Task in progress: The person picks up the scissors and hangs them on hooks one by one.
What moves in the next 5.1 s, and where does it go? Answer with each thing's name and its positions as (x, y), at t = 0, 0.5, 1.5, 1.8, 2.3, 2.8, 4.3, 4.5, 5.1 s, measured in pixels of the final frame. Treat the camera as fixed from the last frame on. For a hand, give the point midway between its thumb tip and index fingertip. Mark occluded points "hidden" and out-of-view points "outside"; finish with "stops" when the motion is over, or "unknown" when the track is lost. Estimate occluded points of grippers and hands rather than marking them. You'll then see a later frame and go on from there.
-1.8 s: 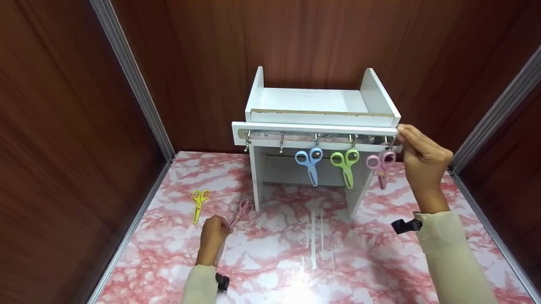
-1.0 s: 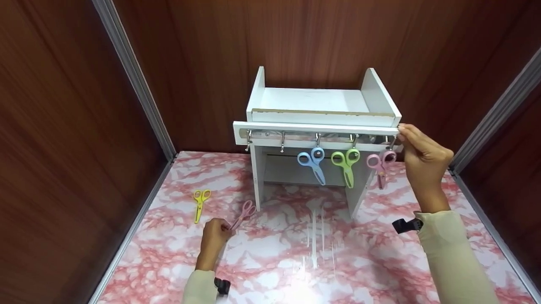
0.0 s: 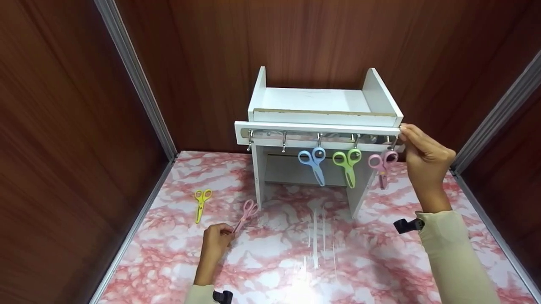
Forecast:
light pink scissors: (246, 215) (252, 210) (253, 197) (254, 194) (258, 191) (260, 187) (260, 176) (261, 175) (259, 171)
left hand: (240, 229) (248, 226) (252, 215) (254, 213) (257, 211) (259, 206) (261, 197) (262, 196) (261, 191)

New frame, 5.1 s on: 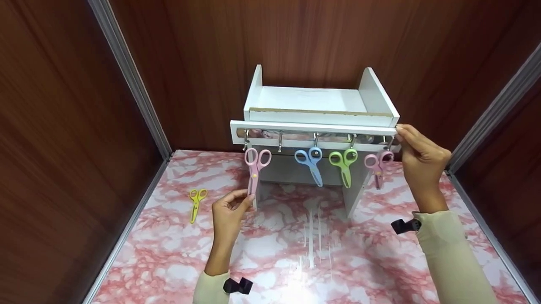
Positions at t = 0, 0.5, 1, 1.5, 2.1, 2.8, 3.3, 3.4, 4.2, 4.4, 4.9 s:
light pink scissors: (255, 171) (256, 168) (258, 167) (260, 165) (262, 165) (264, 167) (267, 167) stops
left hand: (257, 191) (257, 189) (259, 188) (260, 187) (262, 187) (265, 188) (267, 189) stops

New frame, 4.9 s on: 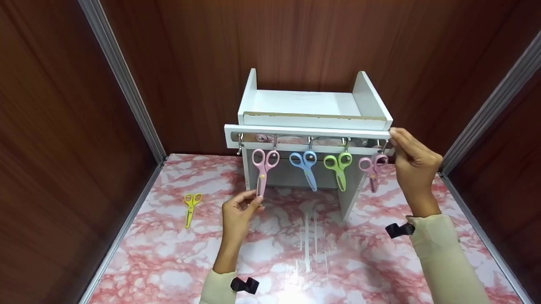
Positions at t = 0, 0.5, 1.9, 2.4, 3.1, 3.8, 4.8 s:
left hand: (265, 192) (266, 190) (268, 184) (267, 183) (265, 187) (245, 194) (229, 204)

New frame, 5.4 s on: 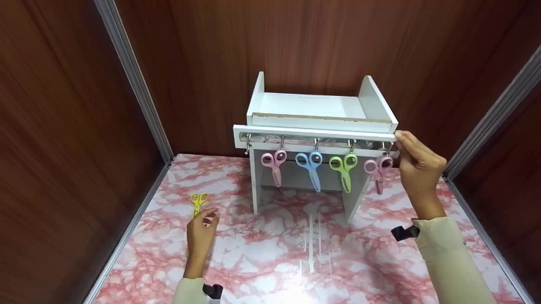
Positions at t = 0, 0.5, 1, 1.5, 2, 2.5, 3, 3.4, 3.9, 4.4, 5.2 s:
left hand: (222, 209) (207, 210) (202, 214) (203, 221) (204, 224) (201, 220) (196, 218) (195, 217) (197, 218) stops

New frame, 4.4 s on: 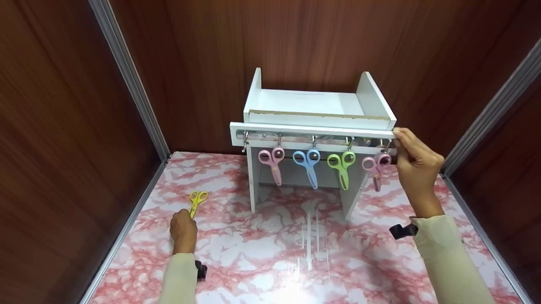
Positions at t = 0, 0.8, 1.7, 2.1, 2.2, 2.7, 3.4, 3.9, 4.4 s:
yellow scissors: (195, 204) (193, 206) (205, 207) (211, 206) (213, 207) (217, 206) (221, 199) (221, 196) (221, 192)
left hand: (194, 217) (194, 219) (198, 221) (203, 219) (203, 219) (207, 219) (214, 214) stops

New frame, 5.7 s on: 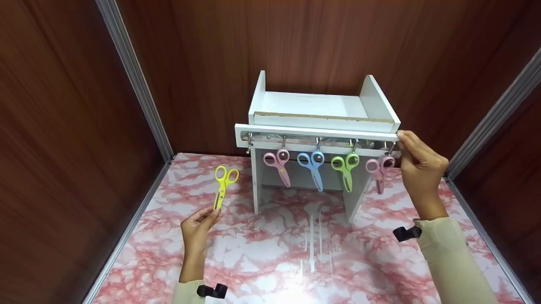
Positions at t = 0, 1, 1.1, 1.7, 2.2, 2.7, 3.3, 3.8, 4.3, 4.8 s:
yellow scissors: (223, 186) (224, 180) (223, 179) (223, 178) (221, 175) (222, 173) (227, 170) (236, 167) stops
left hand: (220, 205) (222, 201) (222, 201) (223, 199) (223, 196) (224, 195) (229, 193) stops

